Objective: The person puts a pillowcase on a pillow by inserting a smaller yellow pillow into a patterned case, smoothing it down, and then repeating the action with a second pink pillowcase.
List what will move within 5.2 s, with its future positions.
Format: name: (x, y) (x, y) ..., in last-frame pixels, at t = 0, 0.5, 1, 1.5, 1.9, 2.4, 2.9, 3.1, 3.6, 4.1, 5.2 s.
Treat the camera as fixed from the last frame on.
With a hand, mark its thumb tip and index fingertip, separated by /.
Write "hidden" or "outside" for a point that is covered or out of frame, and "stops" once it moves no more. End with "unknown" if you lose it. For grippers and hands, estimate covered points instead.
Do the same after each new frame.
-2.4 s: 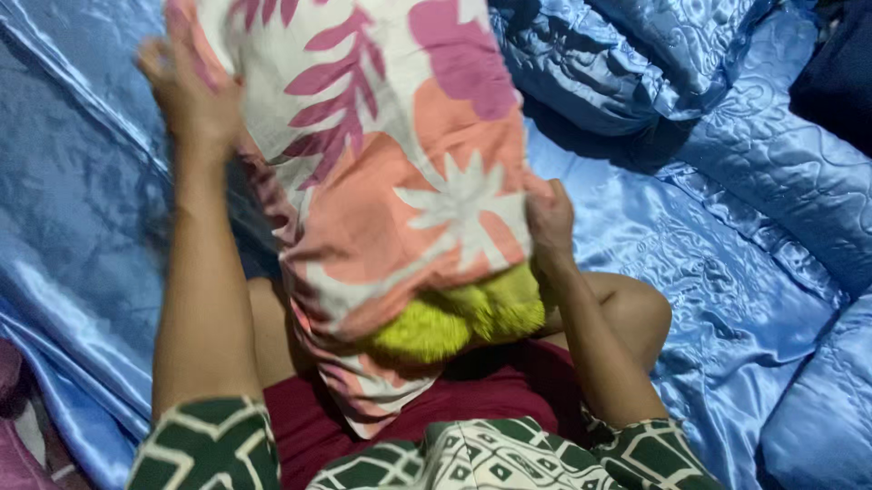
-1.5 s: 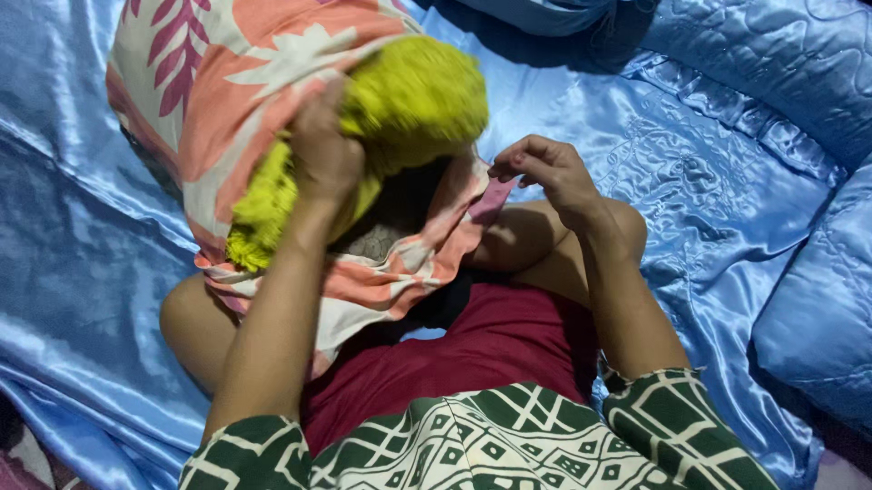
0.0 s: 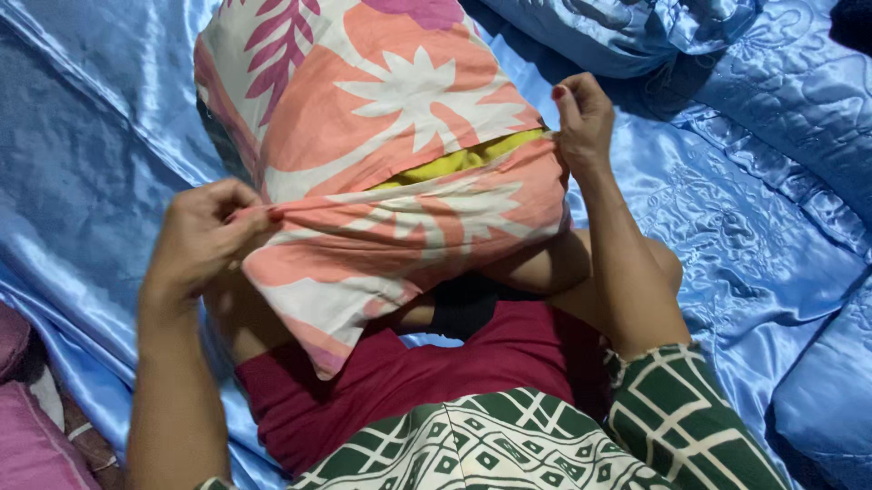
pillow in peach floral pillowcase: (375, 150) (378, 123) (370, 130) (381, 125) (378, 132) (370, 133) (363, 142) (359, 141) (364, 149) (375, 147) (396, 108)
fluffy yellow pillow: (456, 162) (450, 168) hidden hidden hidden hidden hidden hidden hidden (494, 175) (484, 269)
left hand: (277, 216)/(275, 226) (266, 207)/(265, 211) (301, 180)/(285, 184) (447, 141)/(435, 137) (434, 151)/(419, 153) (393, 170)/(374, 165) (339, 218)/(331, 211) (330, 197)/(316, 184) (333, 178)/(297, 136) (304, 189)/(268, 158) (295, 144)/(256, 113)
right hand: (560, 85)/(560, 96) (583, 154)/(579, 148) (516, 123)/(527, 122) (559, 101)/(569, 100) (529, 116)/(542, 120) (431, 173)/(433, 126) (360, 147)/(349, 97) (357, 132)/(346, 86) (470, 86)/(489, 41) (514, 89)/(517, 97) (476, 170)/(490, 110)

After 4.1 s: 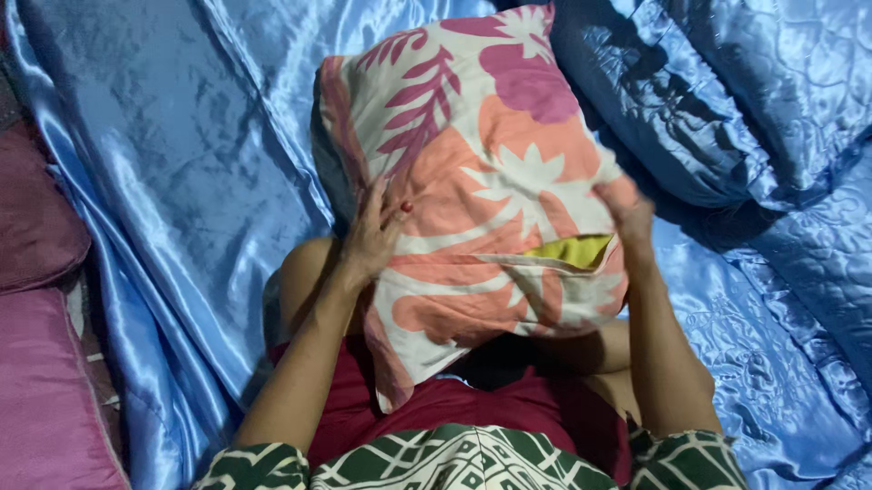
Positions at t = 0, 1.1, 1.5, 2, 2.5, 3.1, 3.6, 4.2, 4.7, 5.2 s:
pillow in peach floral pillowcase: (470, 191) (509, 167) (516, 177) (514, 172) (517, 145) (499, 184) (497, 186) (488, 197) (501, 196) (484, 199)
fluffy yellow pillow: (570, 250) (541, 333) (538, 333) hidden hidden hidden (570, 348) (570, 350) (580, 345) (570, 337)
left hand: (411, 209)/(384, 171) (400, 164)/(380, 127) (370, 150)/(364, 143) (442, 172)/(448, 136) (436, 128)/(425, 121) (437, 193)/(427, 175) (469, 228)/(481, 182) (547, 250)/(547, 236) (571, 244)/(564, 229) (560, 242)/(553, 231)
right hand: (601, 182)/(597, 189) (566, 244)/(597, 199) (596, 278)/(612, 242) (487, 199)/(485, 167) (452, 147)/(465, 116) (502, 243)/(530, 194) (560, 261)/(572, 216) (599, 275)/(607, 272) (600, 265)/(610, 256) (601, 256)/(613, 257)

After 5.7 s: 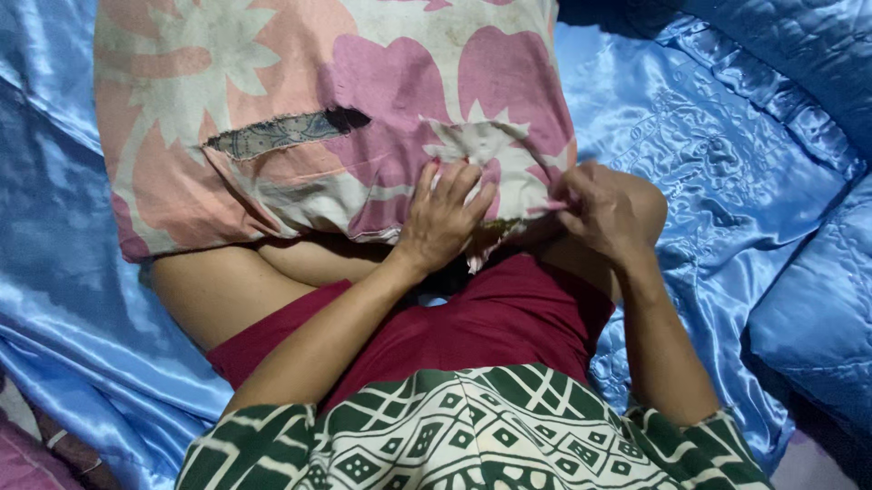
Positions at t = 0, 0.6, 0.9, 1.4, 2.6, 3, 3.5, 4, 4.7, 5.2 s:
pillow in peach floral pillowcase: (331, 109) (331, 111) (327, 113) (331, 114) (345, 107) (353, 100) (338, 104) (339, 104) (341, 94) (348, 94)
fluffy yellow pillow: (499, 226) (508, 217) (512, 209) (513, 195) hidden hidden hidden hidden hidden hidden
left hand: (482, 209)/(489, 182) (494, 271)/(495, 239) (490, 234)/(483, 234) (485, 217)/(481, 212) (493, 235)/(492, 226) (371, 160)/(357, 122) (227, 181)/(206, 162) (202, 154)/(183, 145) (248, 132)/(224, 102) (229, 121)/(165, 84)
right hand: (555, 216)/(555, 180) (574, 195)/(588, 184) (591, 186)/(613, 182) (617, 155)/(623, 150) (572, 165)/(576, 172) (453, 152)/(460, 92) (410, 153)/(400, 111) (382, 139)/(391, 124) (394, 154)/(404, 145) (429, 75)/(445, 10)

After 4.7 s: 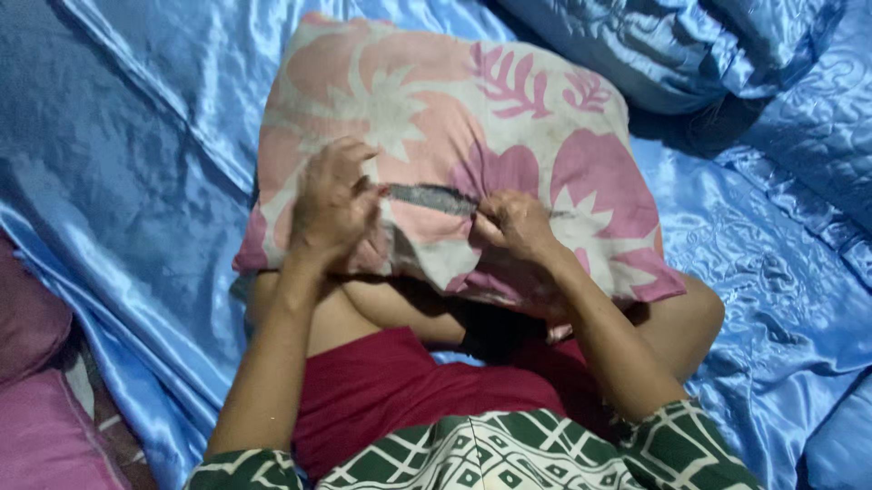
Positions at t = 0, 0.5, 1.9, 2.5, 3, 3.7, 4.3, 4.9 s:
pillow in peach floral pillowcase: (450, 163) (448, 164) (388, 221) (411, 211) (439, 170) (436, 165) (658, 224) (791, 244)
left hand: (373, 181)/(363, 156) (349, 170)/(308, 135) (174, 338)/(90, 328) (191, 319)/(129, 305) (400, 187)/(367, 136) (314, 142)/(281, 160) (575, 78)/(553, 30) (639, 198)/(657, 160)
right hand: (479, 217)/(488, 211) (518, 159)/(541, 113) (253, 300)/(220, 252) (253, 289)/(226, 240) (577, 190)/(601, 164) (583, 189)/(590, 177) outside outside

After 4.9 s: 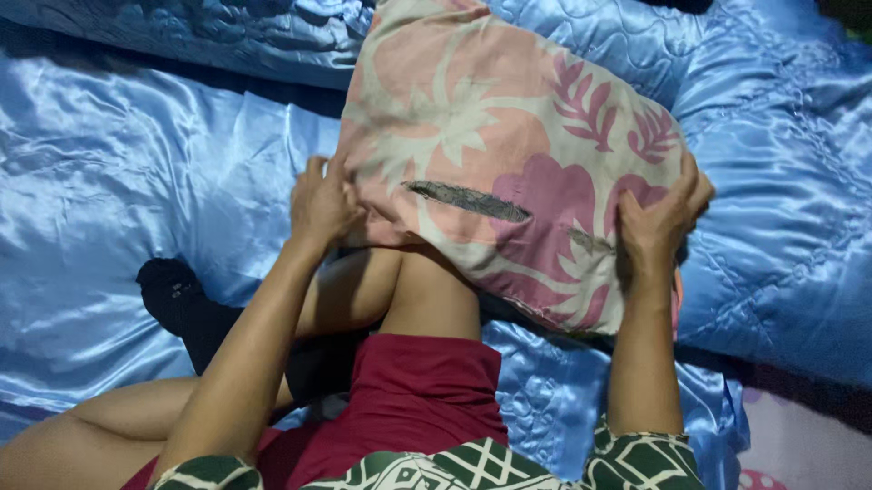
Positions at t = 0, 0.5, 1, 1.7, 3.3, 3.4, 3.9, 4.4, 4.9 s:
pillow in peach floral pillowcase: (504, 163) (511, 185) (489, 171) (500, 155) (394, 310) stops
left hand: (361, 191)/(353, 152) (431, 222)/(427, 175) (402, 174)/(384, 117) (453, 182)/(464, 150) unknown
right hand: (623, 193)/(684, 155) (536, 170)/(561, 139) (565, 100)/(580, 76) (520, 127)/(534, 112) outside outside outside outside outside

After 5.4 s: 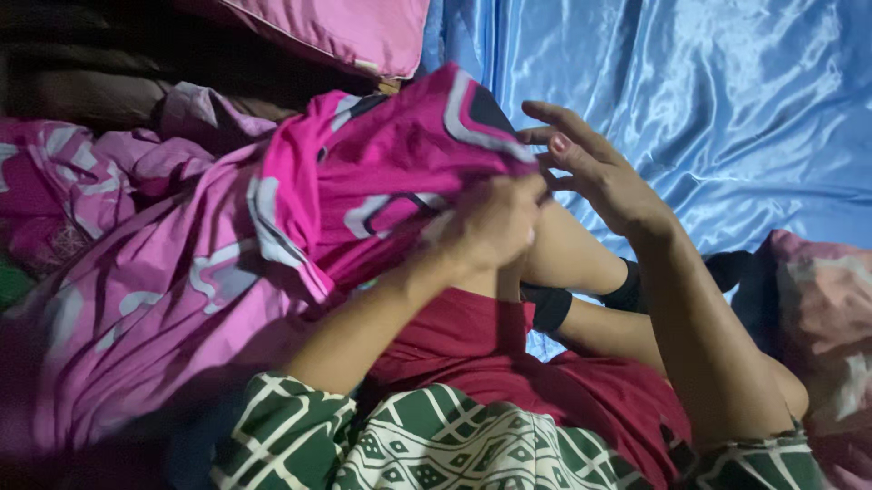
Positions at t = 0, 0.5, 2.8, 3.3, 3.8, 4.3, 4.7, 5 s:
pink sheet with gray squares: (272, 231) (116, 258) (255, 225) stops
white printed cloth: (212, 168) (213, 140) hidden hidden hidden hidden hidden hidden
pink Eiffel Tower pillowcase: (54, 191) hidden (738, 86) (642, 223) (634, 211) (675, 197) (627, 198) (633, 194)
left hand: (508, 194)/(510, 183) (85, 46)/(32, 22) (797, 2)/outside (529, 221)/(550, 127) (521, 95)/(537, 85) unknown
right hand: (559, 134)/(528, 102) (459, 146)/(457, 89) (658, 211)/(695, 160) (671, 316)/(711, 245) (604, 301)/(595, 273) outside (750, 312)/(781, 299) (750, 307)/(760, 293)

